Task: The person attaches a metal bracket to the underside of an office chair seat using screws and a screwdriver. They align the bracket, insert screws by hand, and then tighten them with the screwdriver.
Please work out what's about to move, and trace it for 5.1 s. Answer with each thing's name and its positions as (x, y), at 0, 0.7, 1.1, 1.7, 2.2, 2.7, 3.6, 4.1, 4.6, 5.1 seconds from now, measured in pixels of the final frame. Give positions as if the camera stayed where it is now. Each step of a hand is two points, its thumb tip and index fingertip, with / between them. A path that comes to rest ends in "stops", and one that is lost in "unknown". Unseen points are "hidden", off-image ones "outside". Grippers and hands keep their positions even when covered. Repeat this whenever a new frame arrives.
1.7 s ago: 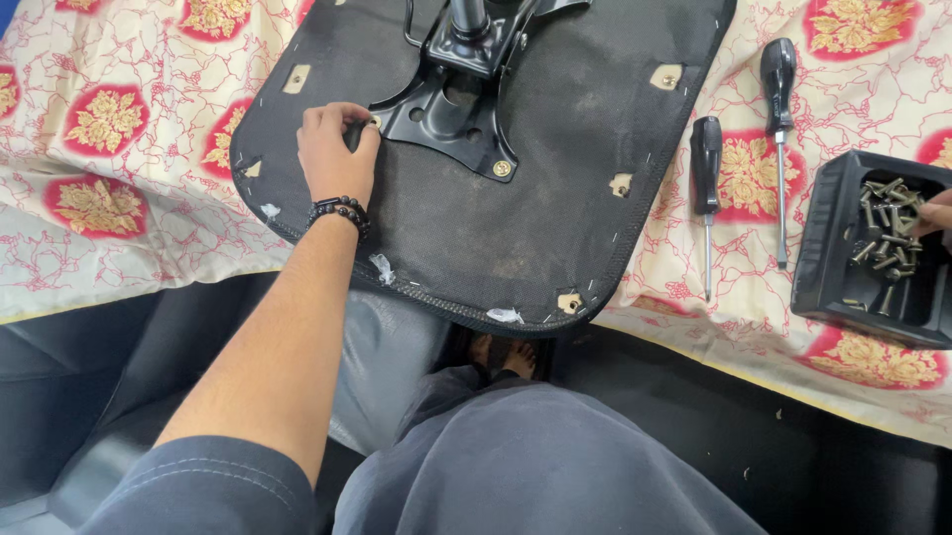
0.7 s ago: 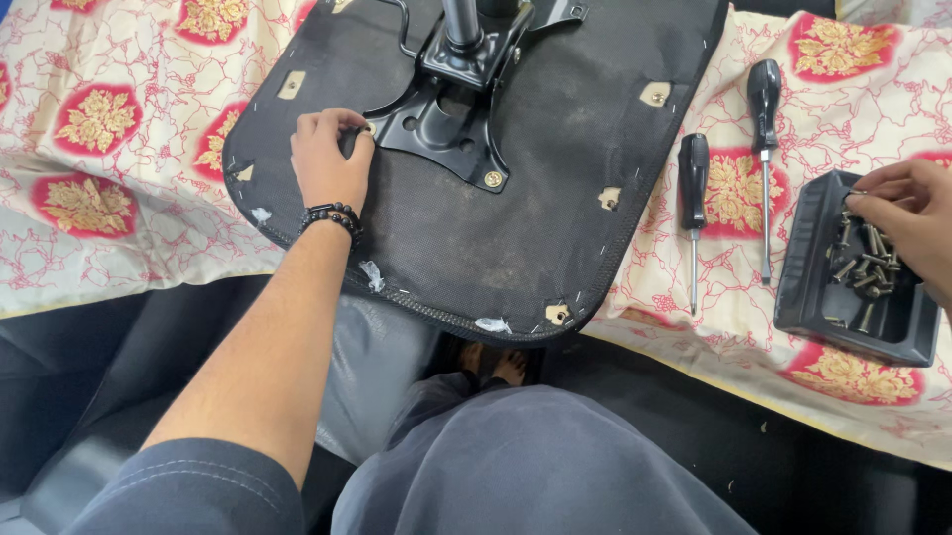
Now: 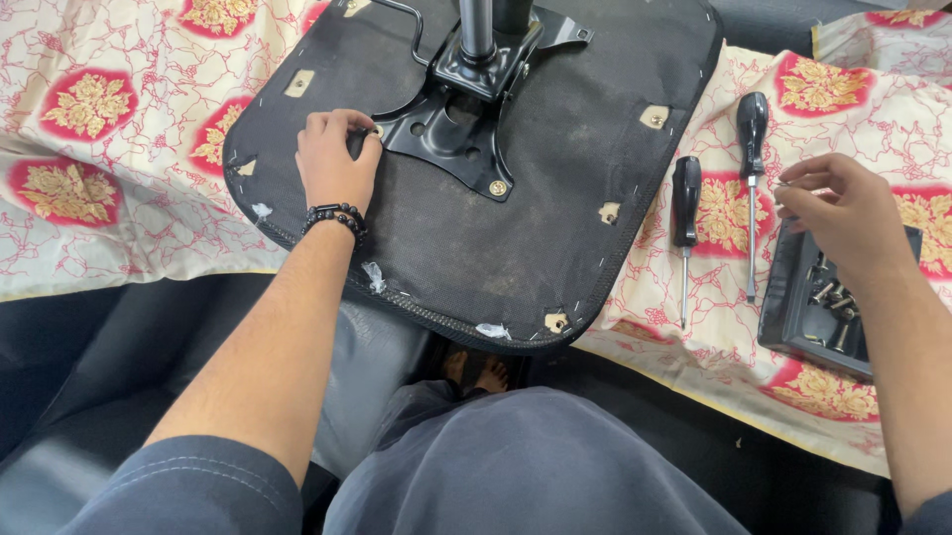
small metal screw: (779, 204) (388, 102) (377, 115) (373, 123) (371, 124) (371, 118) (370, 120) (380, 123) stops
left hand: (374, 137)/(369, 128) (368, 136)/(364, 121) (366, 132)/(361, 120) (371, 131)/(356, 110) (370, 132)/(355, 110) (378, 130)/(364, 116) (380, 130)/(368, 116) (376, 136)/(369, 120) (361, 135)/(357, 101) (387, 136)/(375, 134)
right hand: (782, 189)/(784, 176) (389, 105)/(383, 94) (381, 111)/(380, 104) (372, 115)/(374, 106) (368, 115)/(375, 106) (375, 119)/(385, 108) (369, 118)/(389, 109) (384, 131)/(389, 119) stops

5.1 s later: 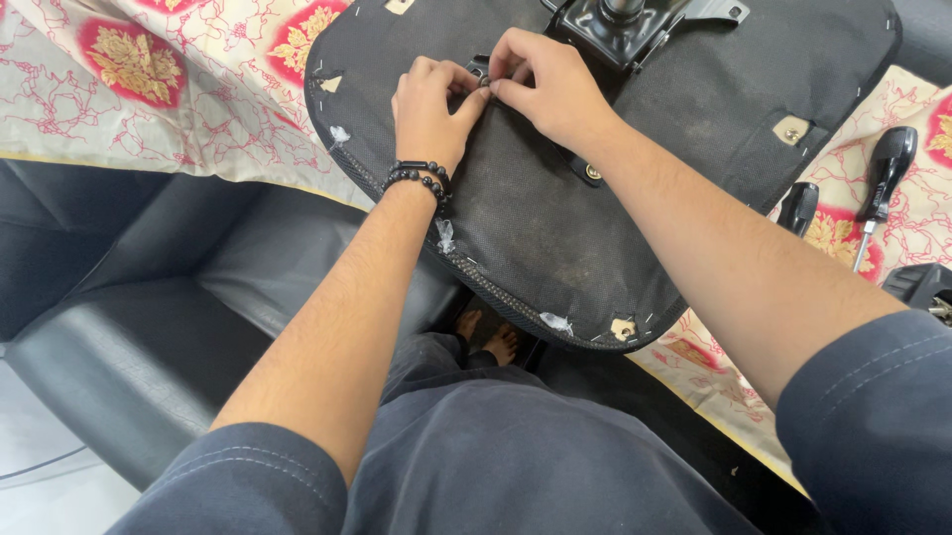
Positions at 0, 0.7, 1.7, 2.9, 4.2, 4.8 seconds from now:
left hand: (487, 94)/(474, 89) (479, 91)/(460, 70) (462, 88)/(466, 76) (478, 96)/(464, 67) (473, 87)/(461, 78) (466, 86)/(457, 71)
right hand: (493, 88)/(499, 72) (497, 60)/(493, 55) (484, 70)/(486, 63) (476, 72)/(482, 60) (468, 70)/(482, 59) (460, 68)/(477, 60)

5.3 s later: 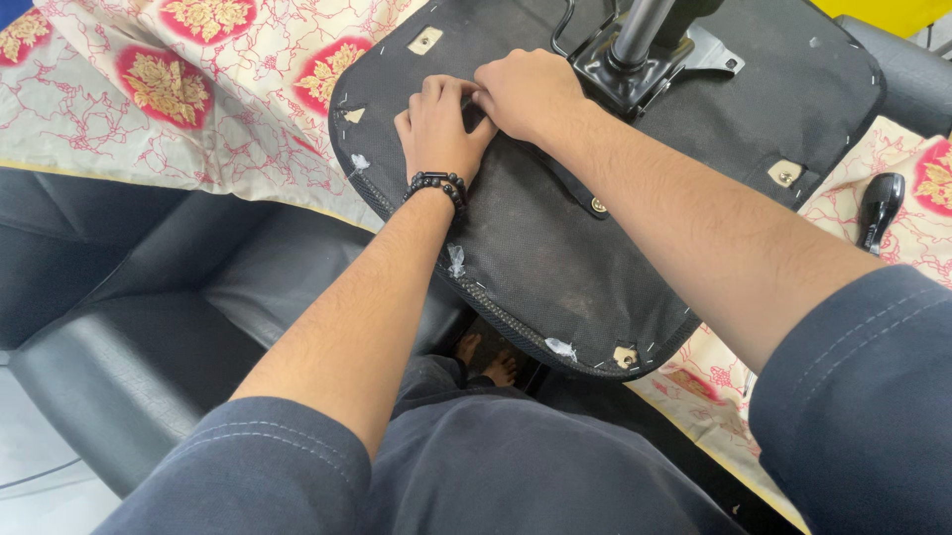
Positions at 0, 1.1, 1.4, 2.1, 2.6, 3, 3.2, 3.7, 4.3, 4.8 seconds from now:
shorter black-handled screwdriver: (833, 240) (833, 240) (833, 240) (833, 240) (833, 240) (833, 240) (808, 263) (778, 288) (594, 169) (548, 38)
left hand: (488, 114)/(473, 92) (487, 114)/(485, 110) (484, 116)/(483, 114) (481, 124)/(481, 119) (481, 122)/(479, 121) (488, 116)/(480, 119) (488, 112)/(476, 115) (484, 114)/(480, 113) (485, 120)/(485, 118) (490, 117)/(487, 117)
right hand: (478, 97)/(493, 97) outside outside outside outside (701, 81)/(755, 48) (778, 221)/(785, 212) (790, 270)/(801, 277) (677, 164)/(661, 176) (607, 69)/(612, 62)

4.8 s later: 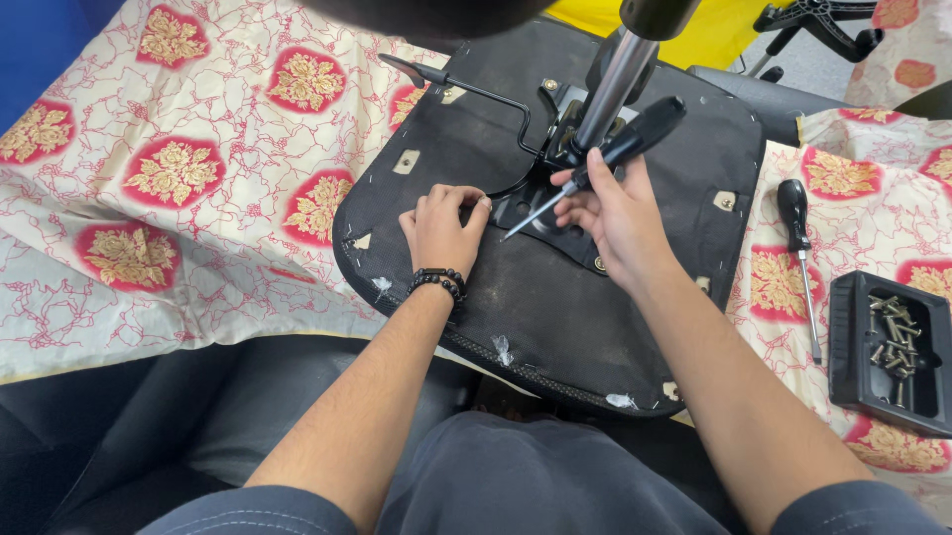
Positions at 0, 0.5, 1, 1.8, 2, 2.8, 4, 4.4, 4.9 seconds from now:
shorter black-handled screwdriver: (602, 160) (578, 99) (554, 65) (544, 63) (538, 72) (519, 83) (528, 90) (531, 103) (533, 96)
left hand: (487, 204)/(482, 203) (492, 205)/(487, 201) (494, 201)/(485, 199) (498, 200)/(486, 197) (499, 201)/(488, 198) (491, 185)/(473, 179) (485, 185)/(483, 179) stops
right hand: (596, 158)/(593, 150) (544, 118)/(554, 101) (500, 98)/(509, 72) (485, 99)/(463, 107) (471, 108)/(456, 107) (461, 114)/(453, 107) (476, 115)/(457, 104) (469, 135)/(467, 104) (479, 125)/(466, 107)

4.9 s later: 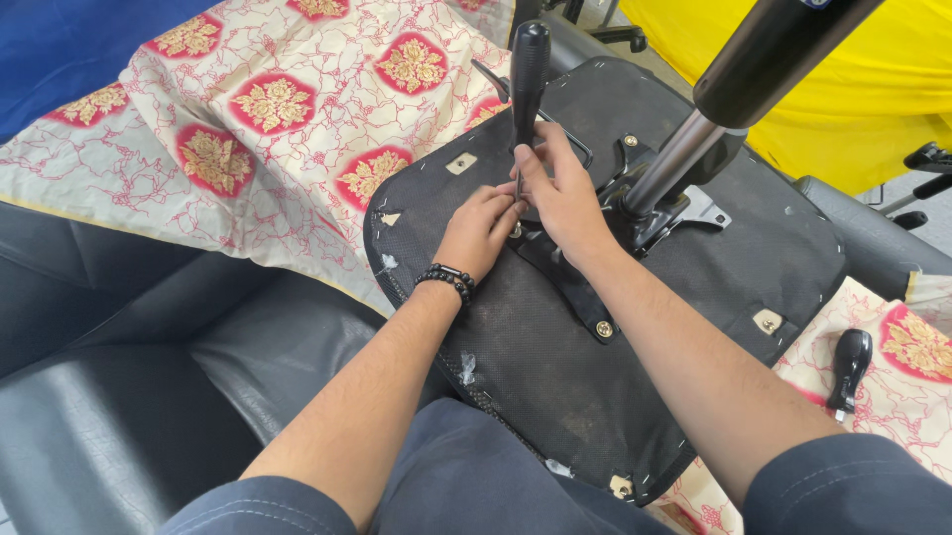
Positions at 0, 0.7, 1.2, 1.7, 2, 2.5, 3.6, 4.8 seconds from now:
shorter black-handled screwdriver: (524, 125) (523, 126) (527, 126) (531, 127) (537, 129) (533, 133) (537, 134) (540, 143)
right hand: (521, 146)/(519, 127) (518, 155)/(525, 130) (525, 155)/(530, 120) (525, 147)/(521, 126) (523, 150)/(537, 135) (527, 160)/(519, 141) (519, 157)/(519, 135) (520, 170)/(538, 155)

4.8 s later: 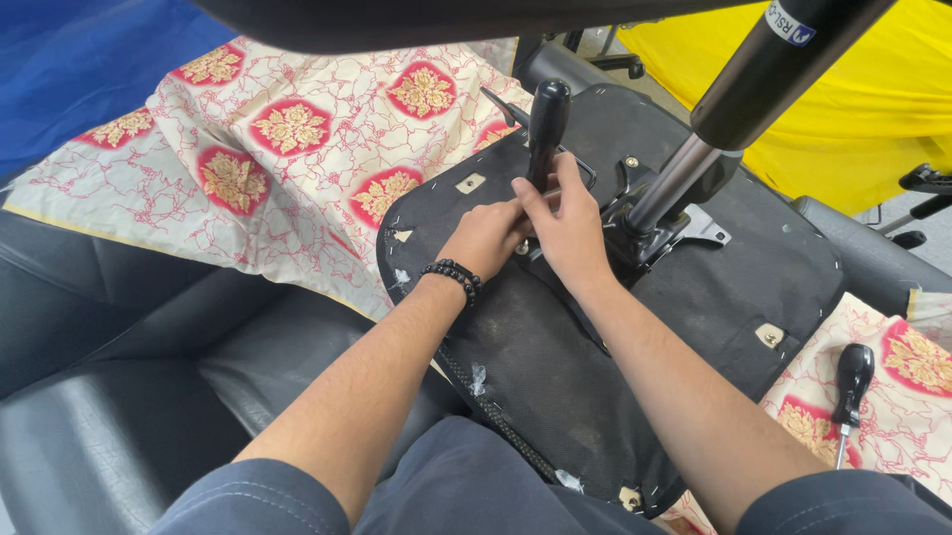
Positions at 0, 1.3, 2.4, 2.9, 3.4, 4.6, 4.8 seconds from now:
left hand: (528, 222)/(530, 210) (528, 227)/(534, 218) (531, 224)/(523, 219) (528, 222)/(522, 222) (529, 222)/(516, 225) (534, 218)/(524, 219) (532, 218)/(525, 216)
right hand: (520, 187)/(536, 171) (526, 195)/(534, 171) (520, 190)/(541, 165) (516, 188)/(519, 163) (531, 181)/(528, 162) (548, 186)/(542, 161) (537, 186)/(532, 166)

